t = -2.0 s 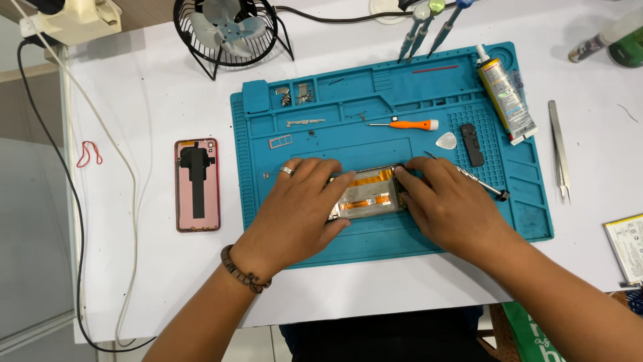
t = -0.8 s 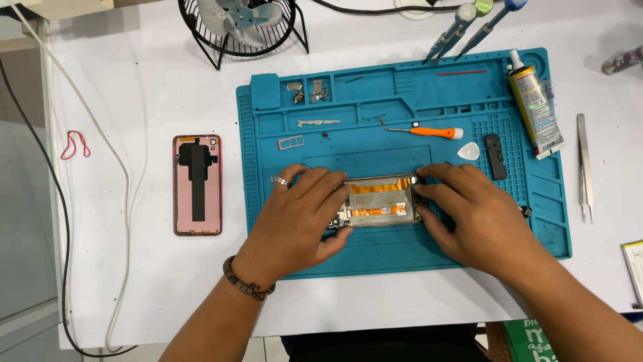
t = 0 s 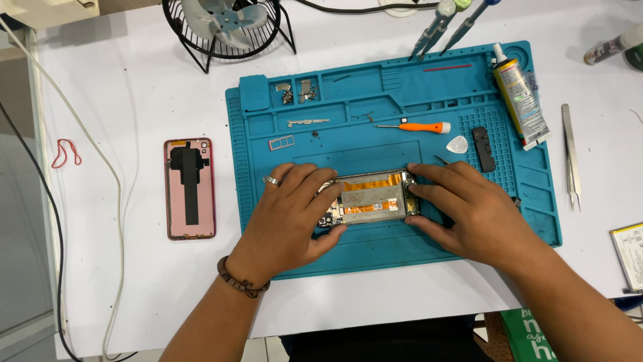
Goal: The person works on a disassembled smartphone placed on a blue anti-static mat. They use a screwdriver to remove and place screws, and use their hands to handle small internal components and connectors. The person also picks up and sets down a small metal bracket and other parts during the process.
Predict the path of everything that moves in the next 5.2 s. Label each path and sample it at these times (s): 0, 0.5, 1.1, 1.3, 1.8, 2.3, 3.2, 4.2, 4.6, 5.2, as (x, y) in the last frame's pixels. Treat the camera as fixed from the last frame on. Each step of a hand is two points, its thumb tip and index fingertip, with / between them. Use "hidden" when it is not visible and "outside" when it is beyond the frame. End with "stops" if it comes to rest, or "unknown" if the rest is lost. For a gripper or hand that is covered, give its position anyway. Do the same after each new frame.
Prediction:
black rectangular speaker cover: (483, 149) (483, 149) (487, 137) (450, 165) (428, 175) (416, 194) stops
left hand: (345, 224)/(341, 187) (346, 225)/(342, 187) (369, 231)/(368, 203) (393, 240)/(403, 200) (413, 245)/(417, 201) (403, 225)/(405, 202) (393, 211)/(408, 212) (393, 214)/(411, 209) (401, 213)/(411, 209) (406, 227)/(411, 207)
right hand: (407, 221)/(412, 186) (425, 210)/(431, 181) (490, 152)/(486, 126) (457, 161)/(453, 142) (437, 171)/(431, 153) (424, 188)/(416, 176) (416, 186)/(408, 173) (415, 188)/(410, 174) (417, 189)/(409, 170) (414, 181)/(415, 174)

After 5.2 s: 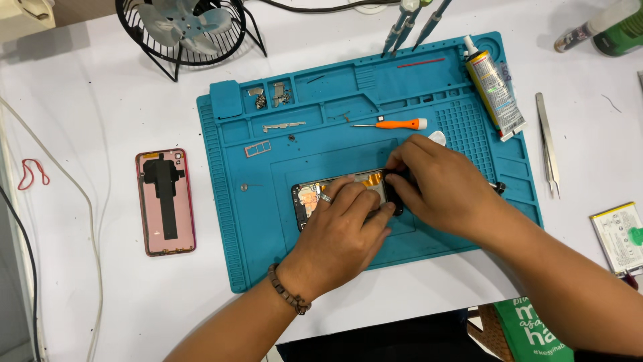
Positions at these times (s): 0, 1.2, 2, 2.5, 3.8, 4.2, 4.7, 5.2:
silver precision screwdriver: (495, 187) hidden hidden hidden (453, 162) (435, 163) (438, 167) (441, 170)
left hand: (388, 226)/(392, 206) (390, 230)/(398, 204) (399, 244)/(396, 211) (340, 193)/(336, 171) (288, 153)/(288, 158) (275, 152)/(279, 134) (270, 150)/(275, 134) (311, 242)/(294, 189)
right hand: (395, 179)/(395, 171) (393, 179)/(390, 169) (403, 185)/(387, 174) (416, 158)/(408, 139) (456, 173)/(468, 161) (441, 172)/(441, 148) (383, 154)/(382, 133) (443, 188)/(442, 155)

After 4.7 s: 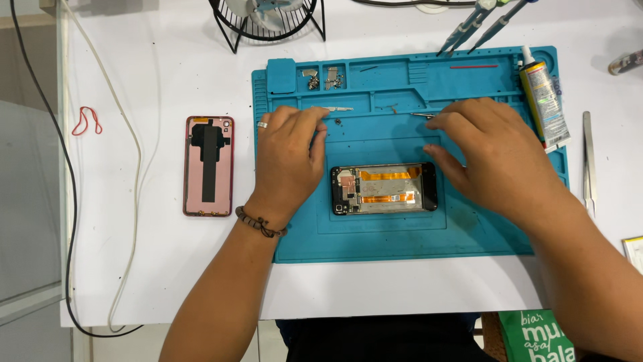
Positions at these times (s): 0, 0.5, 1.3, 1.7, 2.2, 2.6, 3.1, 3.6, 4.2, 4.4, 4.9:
disassembled smartphone: (384, 189) (384, 188) (392, 196) (388, 197) (387, 200) (373, 208) (380, 197) (384, 198) stops
silver precision screwdriver: (479, 168) (481, 173) (435, 157) (369, 159) (369, 165) (359, 167) (347, 170) (372, 160) (400, 187) (388, 202) (383, 205)
left hand: (320, 129)/(328, 114) (344, 225)/(335, 170) (353, 229)/(347, 178) (351, 230)/(340, 181) (352, 229)/(340, 179) (351, 228)/(342, 181) (352, 229)/(341, 180) (344, 179)/(341, 183) (333, 131)/(337, 119) (337, 139)/(339, 134) (352, 206)/(350, 179)
right hand: (430, 147)/(434, 126) (481, 190)/(485, 158) (434, 162)/(431, 154) (360, 168)/(365, 147) (351, 169)/(363, 155) (346, 168)/(358, 170) (346, 187)/(345, 162) (358, 167)/(377, 149) (391, 187)/(408, 170) (377, 203)/(392, 193) (369, 209)/(384, 197)

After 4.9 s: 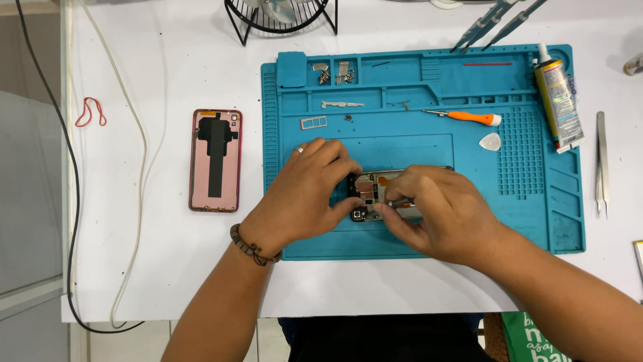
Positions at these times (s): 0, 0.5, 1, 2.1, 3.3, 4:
silver precision screwdriver: (396, 203) hidden hidden (442, 146) (451, 150) (451, 150)
left hand: (360, 203)/(359, 176) (360, 206)/(357, 177) (364, 201)/(356, 181) (349, 133)/(348, 129) (358, 231)/(344, 178) (361, 227)/(349, 182)
right hand: (379, 207)/(395, 195) (355, 225)/(380, 229) (402, 230)/(363, 213) (442, 154)/(461, 151) (387, 187)/(386, 160) (386, 173)/(384, 157)

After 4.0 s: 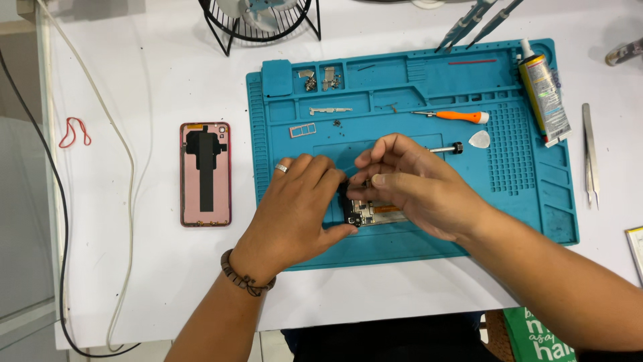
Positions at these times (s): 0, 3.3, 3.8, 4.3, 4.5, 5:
disassembled smartphone: (392, 205) hidden hidden (414, 205) (385, 194) (392, 202)
right hand: (377, 179)/(374, 162) (405, 225)/(398, 180) (407, 229)/(399, 178) (404, 235)/(399, 171) (401, 213)/(393, 168) (416, 172)/(400, 150)

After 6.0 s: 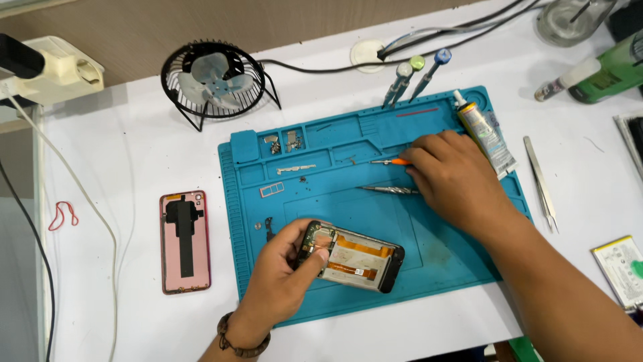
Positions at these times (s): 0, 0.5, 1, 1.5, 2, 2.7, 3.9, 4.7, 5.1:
disassembled smartphone: (352, 256) (343, 263) (339, 271) (331, 276) (329, 271) (341, 290) (340, 300) stops
black rectangular speaker cover: (393, 269) (385, 281) (376, 306) (341, 323) (329, 315) (337, 340) (330, 349) (331, 351) (334, 354)
orange-handled screwdriver: (400, 161) (421, 169) (420, 168) (425, 175) (421, 171) (420, 177) stops
left hand: (326, 252)/(331, 235) (323, 254)/(330, 228) (321, 251)/(322, 220) (321, 246)/(316, 216) (326, 245)/(321, 219) (340, 256)/(337, 235) (350, 267)/(351, 250) stops
right hand: (408, 168)/(405, 158) (432, 177)/(421, 170) (409, 174)/(404, 167) (405, 170)/(405, 165) (406, 162)/(409, 161) (387, 218)/(389, 220) (349, 247)/(339, 249) (345, 247)/(341, 243) (348, 247)/(345, 246)

